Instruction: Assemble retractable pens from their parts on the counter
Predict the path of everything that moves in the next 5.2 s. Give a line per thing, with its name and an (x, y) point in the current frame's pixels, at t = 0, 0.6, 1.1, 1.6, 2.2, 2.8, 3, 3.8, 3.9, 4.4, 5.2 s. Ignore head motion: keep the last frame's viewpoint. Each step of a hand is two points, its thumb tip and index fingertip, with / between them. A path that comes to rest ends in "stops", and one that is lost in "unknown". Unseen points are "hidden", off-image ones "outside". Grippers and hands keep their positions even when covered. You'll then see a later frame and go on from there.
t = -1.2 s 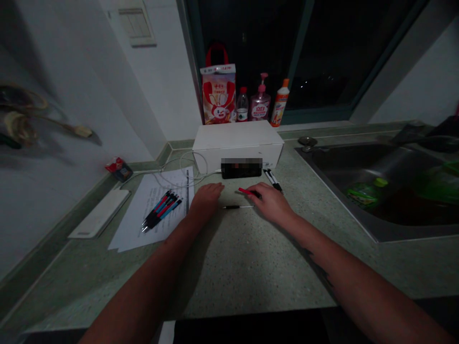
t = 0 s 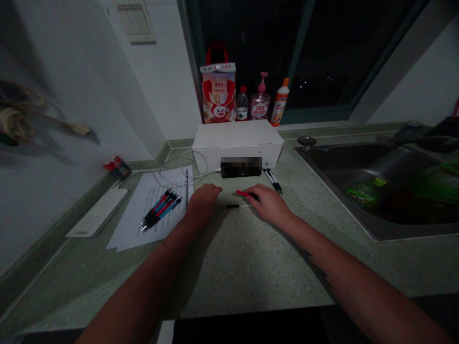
red pen barrel: (244, 194) (241, 196) (241, 198) (254, 180) (251, 186) (242, 199) stops
black pen grip with refill: (232, 206) (232, 206) (232, 206) (233, 206) (223, 191) (228, 199) (228, 198) (230, 197) stops
left hand: (214, 195)/(221, 192) (227, 192)/(226, 186) (230, 194)/(230, 190) (234, 209)/(236, 206) (224, 192)/(228, 191) (229, 201)/(234, 200) (229, 201)/(233, 199) (229, 198)/(229, 195) stops
right hand: (247, 197)/(242, 195) (244, 199)/(240, 197) (243, 201)/(238, 199) (252, 185)/(249, 182) (253, 189)/(249, 186) (244, 199)/(238, 199) (243, 201)/(239, 198) (244, 197)/(242, 199) stops

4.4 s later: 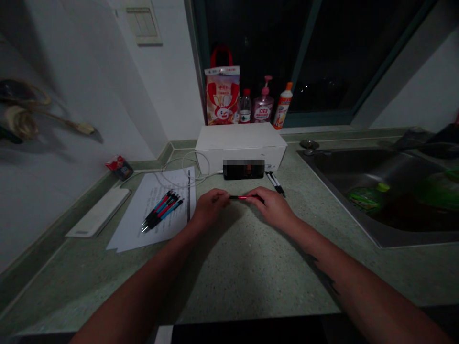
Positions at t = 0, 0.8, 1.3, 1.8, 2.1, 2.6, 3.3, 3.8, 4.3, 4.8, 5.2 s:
red pen barrel: (246, 198) (247, 199) (248, 194) (253, 198) (253, 197) (253, 197) (285, 174) (280, 178) stops
black pen grip with refill: (234, 198) (235, 199) (236, 198) (248, 211) (248, 211) (248, 212) (292, 183) (286, 185) (284, 186) stops
blue pen barrel: (170, 210) (170, 210) (170, 210) (170, 210) (170, 210) (170, 210) (170, 210) (170, 210) (170, 210) (196, 208) (216, 206)
black pen grip section: (155, 223) (155, 223) (155, 223) (155, 223) (155, 223) (155, 223) (155, 223) (155, 223) (155, 223) (185, 217) (207, 213)
left hand: (229, 197)/(229, 197) (229, 198)/(229, 199) (232, 201)/(229, 201) (247, 223)/(243, 222) (247, 223)/(244, 222) (247, 224)/(244, 223) (243, 214)/(244, 210) (241, 213)/(243, 209) (239, 212)/(241, 207) (178, 197)/(179, 198) (212, 203)/(215, 202)
right hand: (248, 199)/(245, 200) (247, 200)/(246, 201) (252, 191)/(254, 189) (253, 187)/(259, 183) (253, 188)/(257, 182) (254, 187)/(257, 184) (283, 177)/(282, 175) (279, 184)/(284, 183) (275, 185)/(279, 183) (273, 182)/(279, 180) (260, 189)/(258, 187)

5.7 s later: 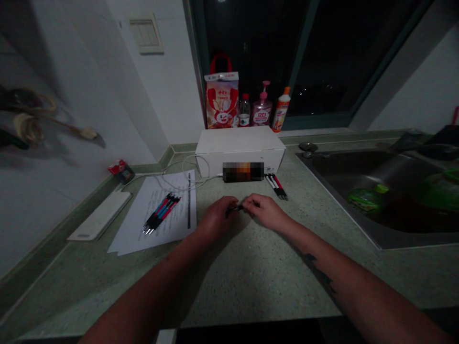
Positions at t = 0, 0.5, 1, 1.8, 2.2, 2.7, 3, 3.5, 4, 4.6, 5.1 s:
blue pen barrel: (240, 205) (240, 201) (240, 199) (241, 202) (242, 205) (244, 203) (250, 201) (260, 188) (244, 201) (245, 199) (244, 203)
black pen grip section: (230, 211) (226, 203) (225, 202) (228, 204) (230, 205) (231, 205) (228, 204) (228, 206) (235, 224) stops
thin white ink refill: hidden hidden hidden hidden hidden hidden (239, 202) (242, 203) (250, 227) stops
left hand: (233, 212)/(236, 204) (228, 205)/(232, 203) (229, 204)/(232, 203) (230, 206)/(235, 204) (231, 207)/(236, 205) (232, 208)/(236, 206) (230, 206)/(235, 204) (230, 208)/(234, 206) (238, 207)/(240, 202) (231, 206)/(236, 206) (230, 210)/(234, 210)
right hand: (244, 203)/(245, 208) (247, 194)/(253, 202) (248, 198)/(251, 195) (244, 202)/(245, 204) (244, 203)/(245, 209) (244, 206)/(240, 204) (249, 202)/(247, 202) (258, 189)/(254, 188) (246, 201)/(242, 200) (246, 200)/(242, 198) (249, 205)/(247, 203)

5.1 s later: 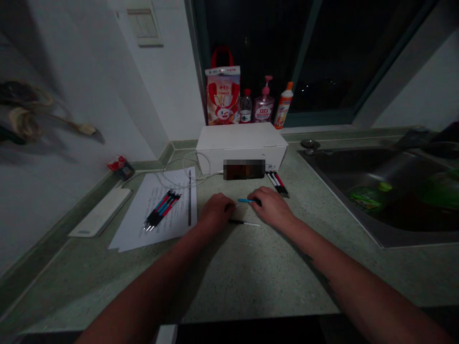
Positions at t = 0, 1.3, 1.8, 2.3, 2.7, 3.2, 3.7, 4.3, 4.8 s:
black pen grip section: (235, 222) (231, 209) (224, 204) (229, 209) (228, 208) (226, 208) (227, 208) (234, 211) (235, 207)
thin white ink refill: (250, 225) (245, 208) (242, 202) (243, 210) (242, 208) (240, 211) stops
left hand: (231, 208)/(234, 208) (233, 212)/(234, 211) (225, 206)/(229, 206) (231, 211)/(233, 211) (230, 211)/(233, 211) (227, 210)/(230, 211) (228, 211)/(231, 212) (237, 216)/(239, 206) (237, 212)/(238, 203)
right hand: (250, 203)/(248, 201) (240, 211)/(240, 210) (250, 202)/(248, 204) (246, 208)/(243, 210) (246, 207)/(243, 209) (254, 210)/(251, 214) (254, 211)/(251, 214) (241, 211)/(242, 212) (242, 206)/(245, 213)

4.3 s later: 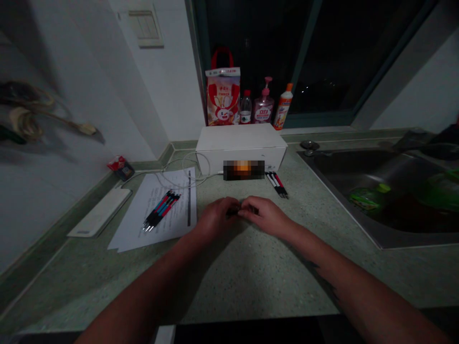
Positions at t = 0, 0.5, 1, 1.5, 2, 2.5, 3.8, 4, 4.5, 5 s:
black pen grip section: (233, 211) (234, 207) (240, 201) (240, 203) (243, 203) (245, 203) (244, 225) (245, 224) (246, 207) (246, 207)
left hand: (236, 216)/(239, 206) (237, 212)/(237, 203) (232, 205)/(235, 203) (232, 205)/(236, 207) (234, 205)/(235, 206) (235, 206)/(236, 206) (221, 208)/(225, 208) (221, 208)/(225, 209) (235, 208)/(236, 208) (236, 207)/(236, 207)
right hand: (240, 211)/(241, 212) (241, 206)/(245, 213) (245, 195)/(251, 210) (242, 204)/(244, 208) (241, 205)/(241, 207) (241, 206)/(240, 209) (243, 231)/(239, 225) (243, 228)/(240, 225) (244, 211)/(244, 208) (242, 210)/(240, 204)

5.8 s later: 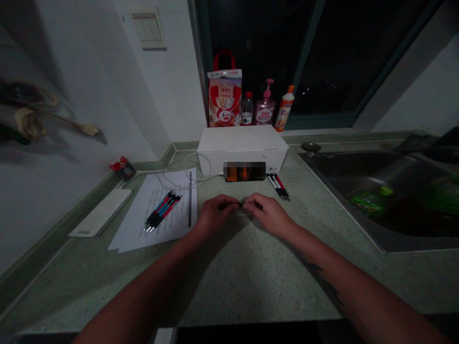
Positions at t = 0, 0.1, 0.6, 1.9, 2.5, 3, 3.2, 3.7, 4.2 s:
black pen grip section: (242, 205) (242, 205) (242, 206) (252, 226) stops
left hand: (236, 206)/(236, 206) (236, 206)/(236, 206) (236, 206)/(236, 206) (228, 212)/(231, 215) (235, 212)/(239, 212) (230, 209)/(233, 208) (230, 208)/(233, 209) (230, 207)/(232, 209) (233, 209)/(233, 206)
right hand: (244, 206)/(244, 209) (243, 207)/(243, 207) (244, 207)/(244, 210) (253, 213)/(251, 216) (247, 209)/(244, 207) (250, 206)/(248, 205) (251, 205)/(248, 204) (250, 207)/(247, 206) (252, 201)/(251, 200)

